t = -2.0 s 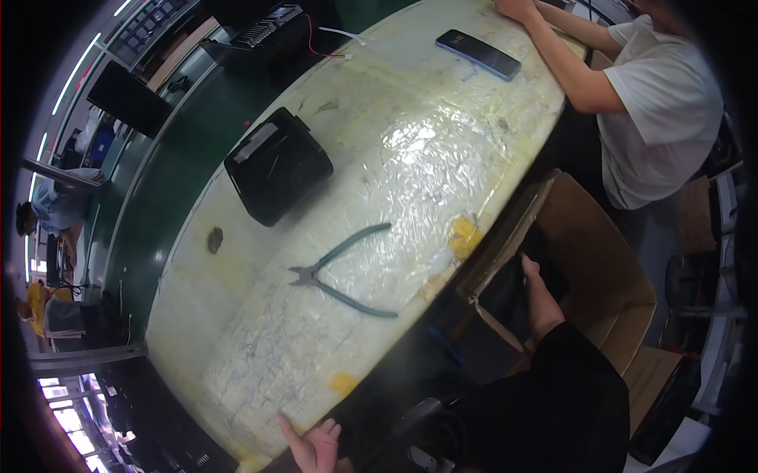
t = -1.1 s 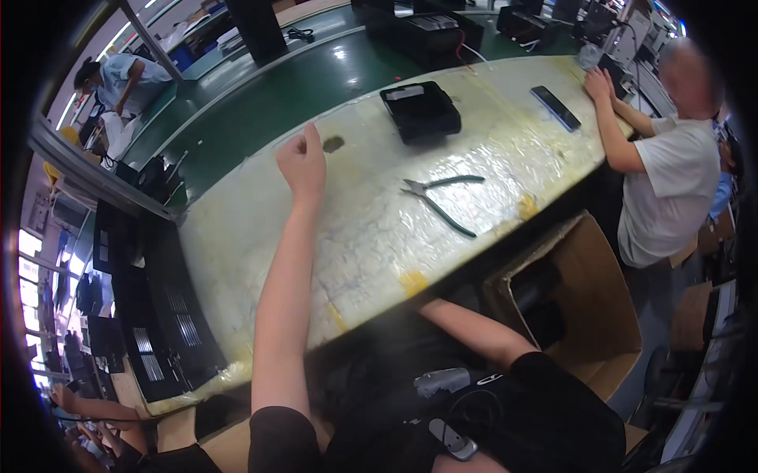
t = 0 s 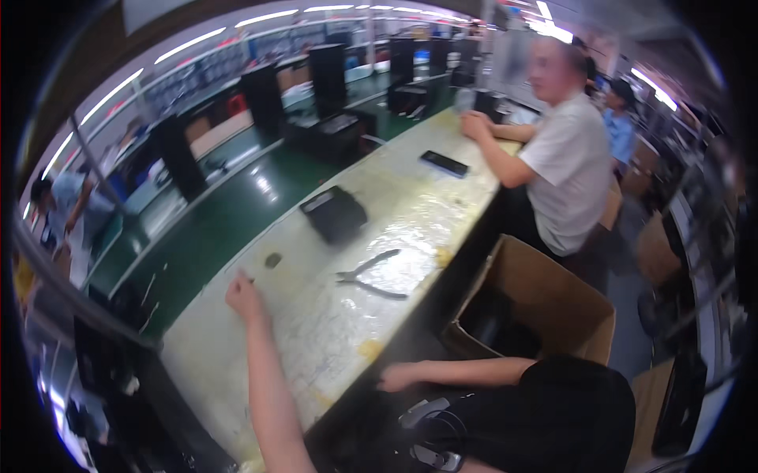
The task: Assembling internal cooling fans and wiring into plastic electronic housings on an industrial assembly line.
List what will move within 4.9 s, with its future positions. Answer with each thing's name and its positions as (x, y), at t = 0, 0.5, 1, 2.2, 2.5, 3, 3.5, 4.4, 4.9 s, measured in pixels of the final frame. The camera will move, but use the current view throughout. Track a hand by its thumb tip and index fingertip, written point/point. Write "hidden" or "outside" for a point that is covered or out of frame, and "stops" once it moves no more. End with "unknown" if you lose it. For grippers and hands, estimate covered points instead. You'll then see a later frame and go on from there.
black fan and heatsink assembly: (124, 310) (124, 310) (124, 310) (124, 310) (124, 310) (124, 310) (124, 310) (168, 212) (223, 306)
left hand: (240, 268)/(253, 281) (164, 244)/(189, 256) unknown
right hand: (379, 388)/(381, 383) (559, 355)/(481, 331) (486, 99)/(477, 106) (224, 213)/(135, 167) (417, 193)/(276, 99) (322, 319)/(331, 313) (341, 358)/(355, 355) (324, 349)/(345, 351) (317, 290)/(294, 185)

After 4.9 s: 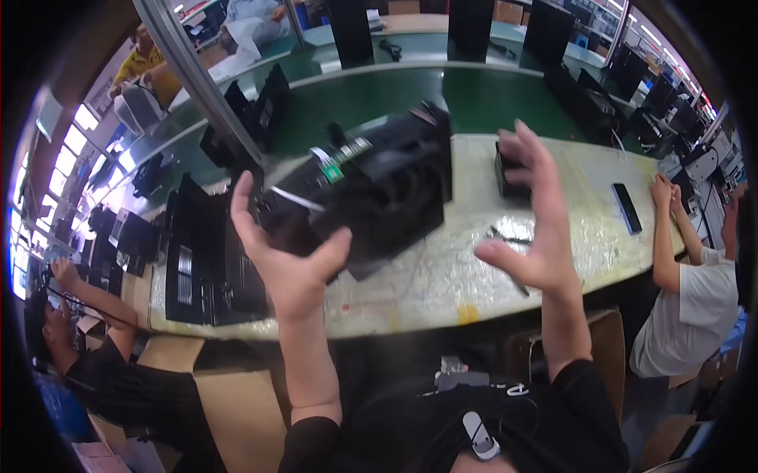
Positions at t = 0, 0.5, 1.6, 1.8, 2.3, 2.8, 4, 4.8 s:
black fan and heatsink assembly: (361, 192) (449, 290) (424, 249) (417, 242) (415, 244) (412, 245) (424, 247) (424, 247)
thin black cable tie: hidden hidden hidden hidden hidden hidden (457, 188) (378, 209)
left hand: (346, 226)/(255, 170) (420, 358)/(386, 242) (370, 255)/(369, 240) (366, 247)/(363, 234) (363, 250)/(363, 236) (355, 254)/(358, 239) (364, 264)/(364, 252) (371, 262)/(375, 254)
right hand: (475, 249)/(511, 142) (490, 324)/(493, 227) (440, 231)/(446, 217) (438, 224)/(438, 215) (526, 184)/(519, 179) (521, 185)/(524, 183) (489, 168)/(485, 172) (376, 202)/(369, 194)

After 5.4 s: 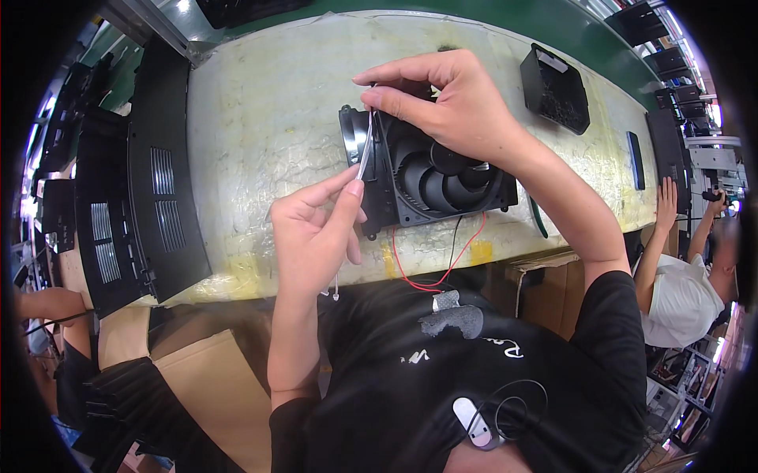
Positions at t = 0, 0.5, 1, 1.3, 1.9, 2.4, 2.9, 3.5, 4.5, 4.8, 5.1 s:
thin black cable tie: (374, 104) (376, 102) (377, 104) (375, 103) (370, 162) (365, 178) (370, 180) (375, 181) (370, 168) stops
left hand: (359, 187)/(362, 170) (358, 186)/(362, 170) (357, 188)/(363, 172) (357, 187)/(362, 171) (377, 204)/(373, 218) (375, 200)/(322, 162) (357, 204)/(337, 177) (367, 212)/(375, 183) (371, 201)/(361, 166) (376, 198)/(361, 161) (375, 196)/(357, 159)
right hand: (374, 98)/(362, 84) (374, 100)/(363, 85) (373, 99)/(365, 84) (373, 98)/(363, 83) (390, 159)/(381, 150) (379, 157)/(385, 151) (379, 180)/(382, 171) (384, 170)/(383, 168) (387, 167)/(381, 163) stops

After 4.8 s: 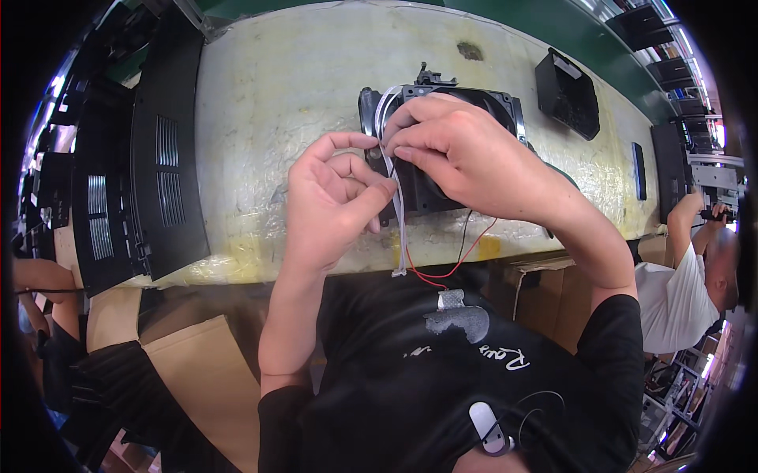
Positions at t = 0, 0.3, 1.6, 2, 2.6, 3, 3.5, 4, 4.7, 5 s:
black fan and heatsink assembly: (443, 151) (443, 151) (443, 151) (443, 151) (443, 151) (443, 151) (443, 151) (429, 160) (440, 140) (541, 189)
black U-shaped plastic housing: outside outside outside outside outside outside outside outside outside (416, 5)
green-handled cutting pliers: (561, 176) (561, 176) (538, 175) (591, 186) (424, 170) (521, 182) (558, 171) stops
thin black cable tie: (385, 149) (384, 151) (370, 165) (359, 161) (368, 164) hidden hidden hidden hidden hidden
left hand: (391, 183)/(377, 145) (389, 182)/(373, 143) (367, 177)/(369, 157) (362, 166)/(359, 157) (374, 166)/(373, 164) (274, 234)/(273, 231) (275, 282)/(263, 278) outside outside outside
right hand: (406, 153)/(398, 148) (404, 155)/(395, 150) (535, 189)/(556, 155) (571, 191)/(583, 163) (478, 189)/(440, 147) (535, 180)/(519, 136) (548, 182)/(564, 152) (438, 218)/(419, 159) (468, 188)/(455, 140) (566, 278)/(597, 202)

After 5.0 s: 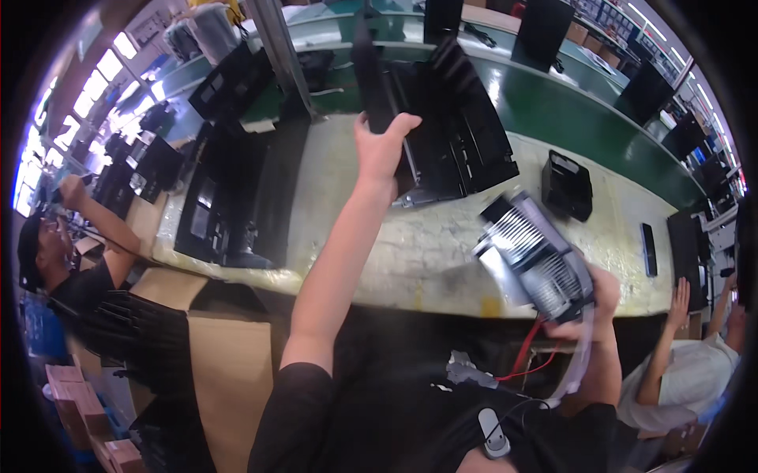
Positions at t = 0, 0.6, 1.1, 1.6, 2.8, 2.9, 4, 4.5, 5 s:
black fan and heatsink assembly: (535, 260) (521, 274) (483, 265) (480, 251) (472, 252) (470, 252) (472, 243) (478, 260) (455, 229)
black U-shaped plastic housing: (441, 128) (429, 178) (419, 191) (417, 193) (420, 189) (419, 190) (419, 196) (414, 198) (432, 206)
left hand: (422, 112)/(392, 109) (396, 169)/(384, 172) (382, 229)/(378, 219) (372, 246)/(378, 235) (376, 223)/(386, 216) (367, 223)/(390, 217) (350, 219)/(386, 221) (388, 220)/(380, 215) (373, 244)/(359, 226)
right hand: (549, 322)/(570, 256) (585, 275)/(551, 249) (547, 259)/(507, 234) (537, 250)/(498, 229) (519, 256)/(496, 237) (519, 256)/(496, 238) (515, 246)/(495, 231) (518, 264)/(501, 251) (544, 326)/(542, 301)

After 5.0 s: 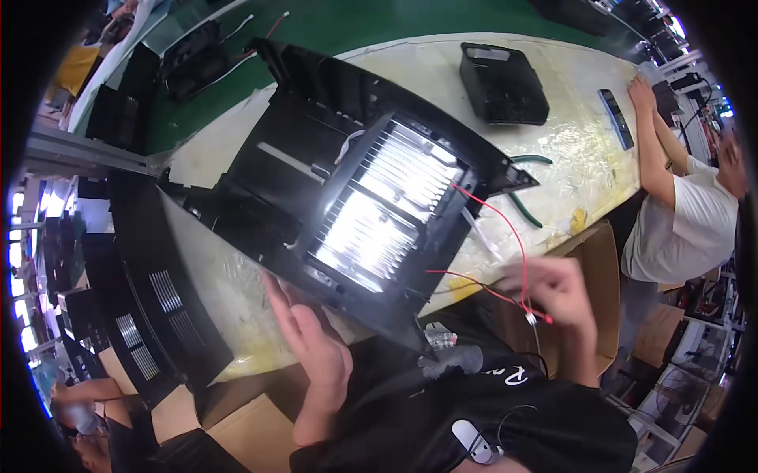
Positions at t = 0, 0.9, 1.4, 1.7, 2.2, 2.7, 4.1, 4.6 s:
black fan and heatsink assembly: (381, 207) hidden outside outside outside outside hidden hidden
black fan and heatsink assembly: (195, 59) (195, 59) (195, 59) (195, 59) (247, 18) (302, 101) (469, 268) (367, 226)
black U-shaped plastic housing: (338, 189) hidden outside outside outside outside hidden hidden

